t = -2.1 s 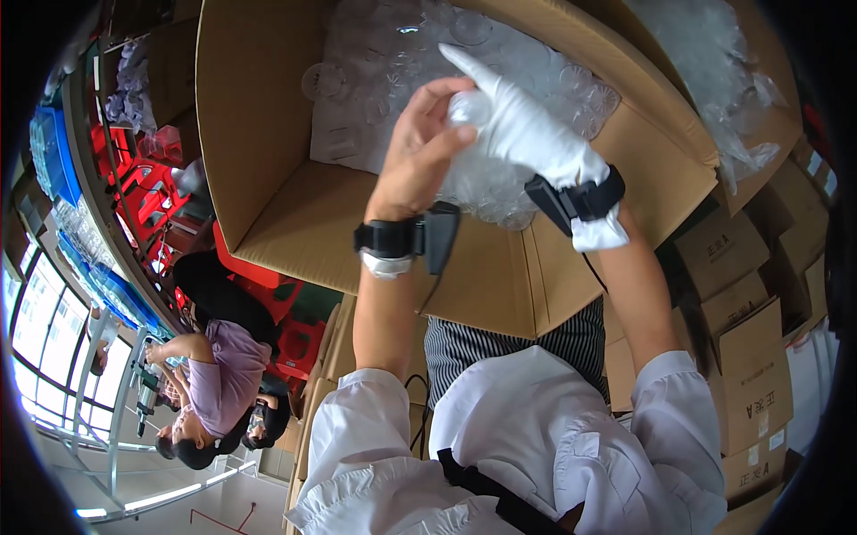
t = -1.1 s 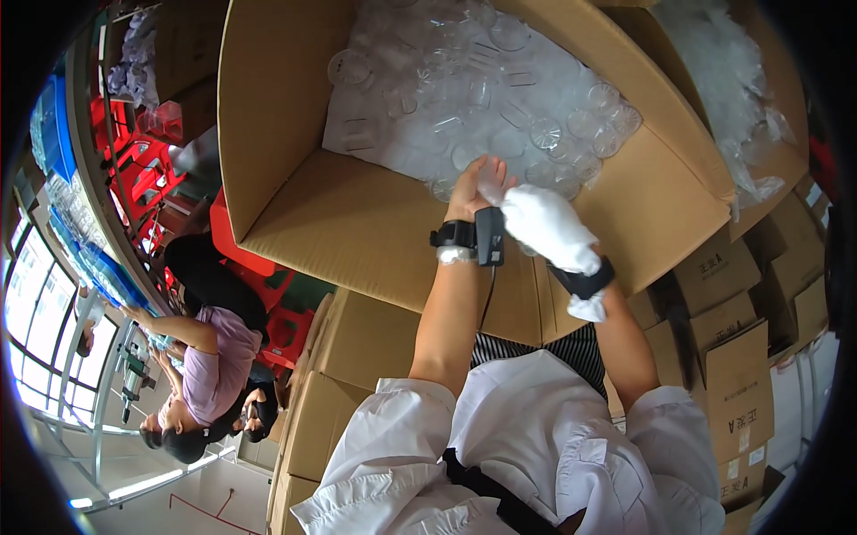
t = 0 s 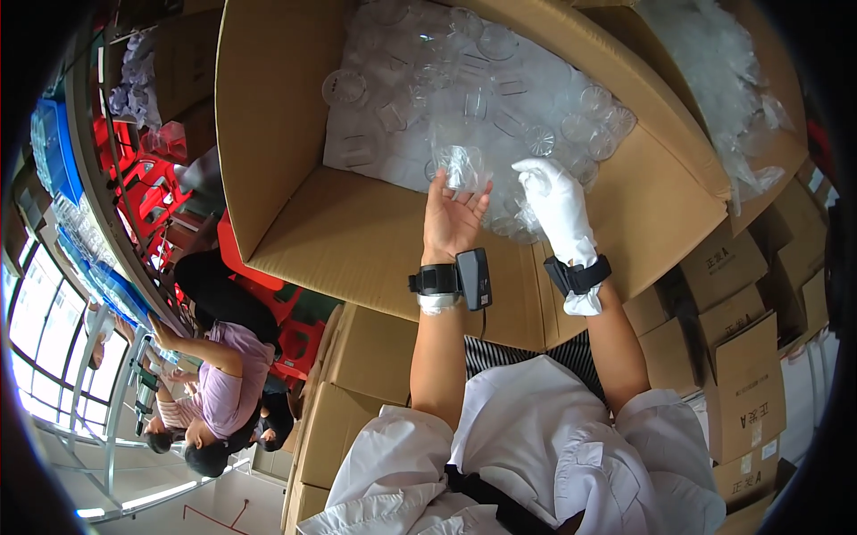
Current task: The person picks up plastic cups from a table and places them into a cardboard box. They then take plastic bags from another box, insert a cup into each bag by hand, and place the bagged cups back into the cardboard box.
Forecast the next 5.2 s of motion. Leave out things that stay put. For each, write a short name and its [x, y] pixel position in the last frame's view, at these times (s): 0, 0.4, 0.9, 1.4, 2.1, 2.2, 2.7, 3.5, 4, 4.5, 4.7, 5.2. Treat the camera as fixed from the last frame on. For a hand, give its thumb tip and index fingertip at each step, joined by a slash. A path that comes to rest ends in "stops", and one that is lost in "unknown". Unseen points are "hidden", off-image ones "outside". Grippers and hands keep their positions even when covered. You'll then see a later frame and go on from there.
bunch of clear plastic bags: [528, 207] [493, 208] [436, 174] [480, 232] [504, 234] [507, 231] [501, 226] [547, 280] [513, 232] [519, 200] [517, 217] [546, 259]
clear plastic cup: [461, 167] [444, 172] [395, 182] hidden hidden hidden hidden hidden hidden hidden hidden hidden
clear plastic cup: hidden hidden hidden hidden hidden hidden hidden [539, 163] [517, 166] [498, 148] [473, 138] hidden
left hand: [441, 170]/[467, 166] [415, 174]/[446, 170] [400, 172]/[428, 167] [424, 166]/[437, 165] [486, 198]/[486, 193] [490, 199]/[488, 195] [476, 157]/[482, 164] [519, 183]/[517, 181] [505, 200]/[502, 197] [517, 157]/[520, 164] [490, 147]/[494, 152] [533, 203]/[517, 179]
right hand: [525, 181]/[518, 168] [474, 172]/[476, 165] [409, 203]/[415, 207] [492, 298]/[483, 279] [494, 186]/[490, 195] [498, 176]/[493, 190] [508, 240]/[512, 236] [544, 252]/[548, 257] [512, 184]/[504, 189] [517, 200]/[516, 203] [523, 247]/[523, 248] [531, 298]/[533, 299]

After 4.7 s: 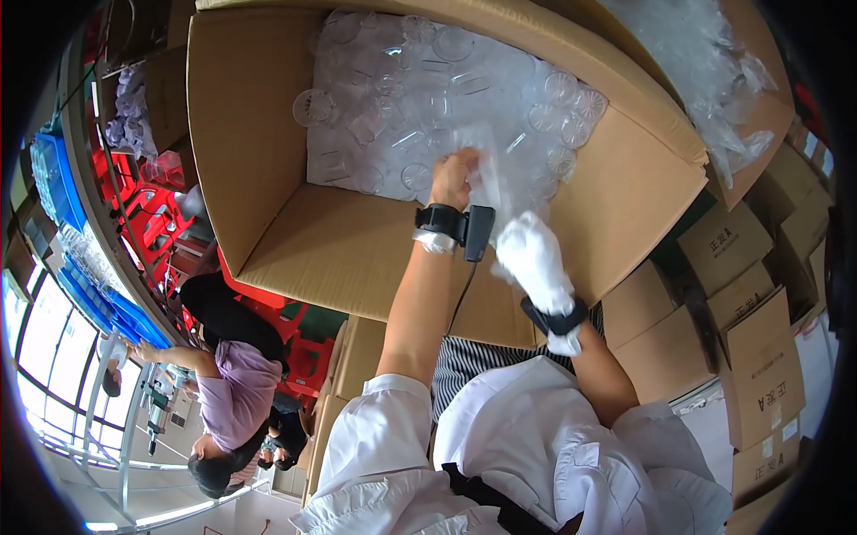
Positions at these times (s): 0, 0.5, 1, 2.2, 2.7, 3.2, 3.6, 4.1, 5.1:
bunch of clear plastic bags: [498, 214] [531, 254] [508, 240] [529, 222] [538, 216] [480, 239] [459, 220] [480, 240] [558, 212]
clear plastic cup: hidden [490, 170] [484, 165] [454, 157] hidden hidden hidden hidden hidden
clear plastic cup: hidden hidden hidden hidden [444, 195] [465, 168] [453, 156] [421, 171] hidden
left hand: [470, 148]/[475, 153] [521, 202]/[503, 179] [494, 173]/[483, 161] [466, 168]/[459, 166] [470, 201]/[456, 188] [444, 166]/[445, 151] [440, 175]/[465, 174] [406, 153]/[427, 151] [564, 96]/[560, 80]
right hand: [506, 243]/[506, 244] [517, 294]/[520, 295] [526, 217]/[527, 217] [562, 202]/[566, 201] [578, 190]/[579, 175] [481, 198]/[487, 192] [446, 195]/[450, 190] [482, 279]/[483, 269] [553, 262]/[554, 240]

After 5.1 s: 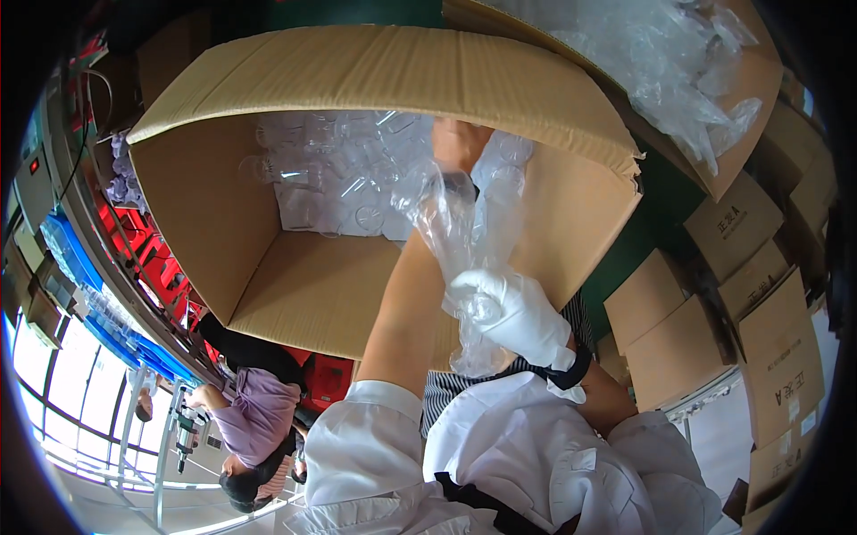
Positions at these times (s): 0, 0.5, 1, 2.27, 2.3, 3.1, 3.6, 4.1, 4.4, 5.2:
bunch of clear plastic bags: [465, 254] [465, 251] [418, 246] [371, 265] [373, 272] [424, 309] [430, 291] [442, 276] [431, 290] [490, 309]
left hand: [487, 111]/[479, 94] [477, 123]/[467, 115] [415, 131]/[414, 128] [344, 164]/[353, 156] [346, 164]/[353, 159] [468, 164]/[461, 126] [427, 197]/[415, 155] [443, 153]/[472, 163] [410, 139]/[407, 130] [525, 126]/[524, 102]
right hand: [466, 305]/[460, 285] [470, 294]/[467, 280] [468, 255]/[464, 249] [403, 285]/[398, 276] [403, 296]/[399, 286] [450, 280]/[449, 269] [453, 200]/[447, 191] [447, 217]/[443, 213] [466, 288]/[464, 282] [483, 324]/[475, 303]

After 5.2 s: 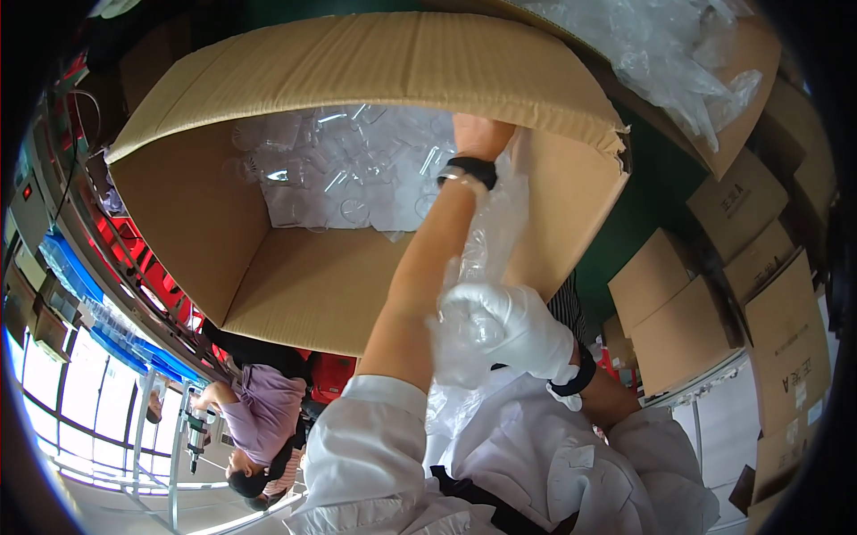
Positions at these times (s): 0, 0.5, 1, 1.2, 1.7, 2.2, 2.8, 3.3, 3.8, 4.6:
bunch of clear plastic bags: [475, 301] [427, 266] [413, 223] [366, 220] [353, 207] [406, 197] [347, 204] [329, 250] [398, 227] [374, 256]
clear plastic cup: hidden [400, 212] [323, 194] [326, 186] [343, 170] [320, 140] hidden hidden hidden hidden
left hand: [515, 106]/[512, 81] [392, 241]/[395, 182] [315, 212]/[311, 188] [324, 207]/[318, 192] [340, 183]/[344, 174] [321, 147]/[317, 139] [324, 191]/[324, 185] [427, 210]/[423, 183] [520, 121]/[525, 105] [431, 186]/[437, 171]
right hand: [469, 316]/[459, 295] [455, 251]/[445, 213] [458, 209]/[450, 183] [367, 242]/[353, 223] [363, 220]/[360, 212] [425, 216]/[417, 205] [338, 171]/[328, 165] [362, 290]/[359, 278] [437, 304]/[448, 300] [429, 295]/[448, 288]

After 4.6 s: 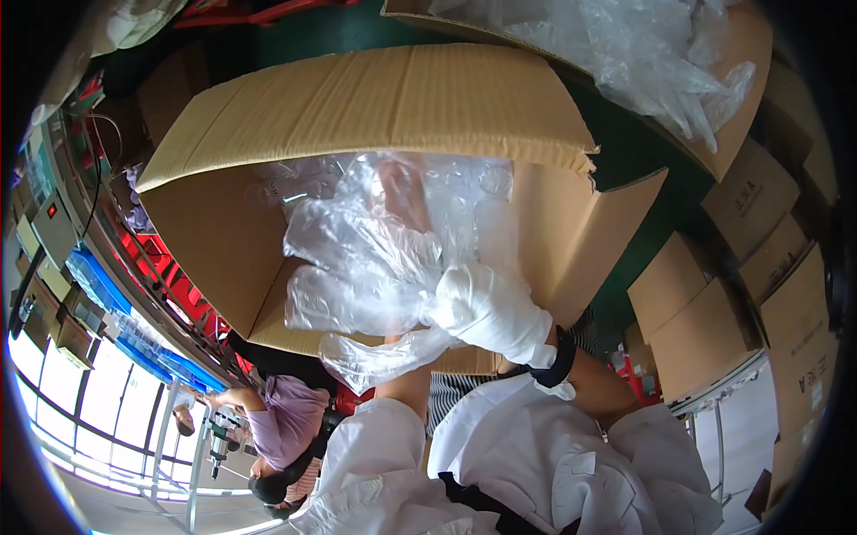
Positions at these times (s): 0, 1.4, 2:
bunch of clear plastic bags: [382, 267] [474, 311] [457, 316]
left hand: [434, 200]/[439, 186] [497, 155]/[497, 144] [481, 155]/[491, 143]
right hand: [434, 302]/[450, 295] [473, 359]/[474, 348] [462, 356]/[461, 344]

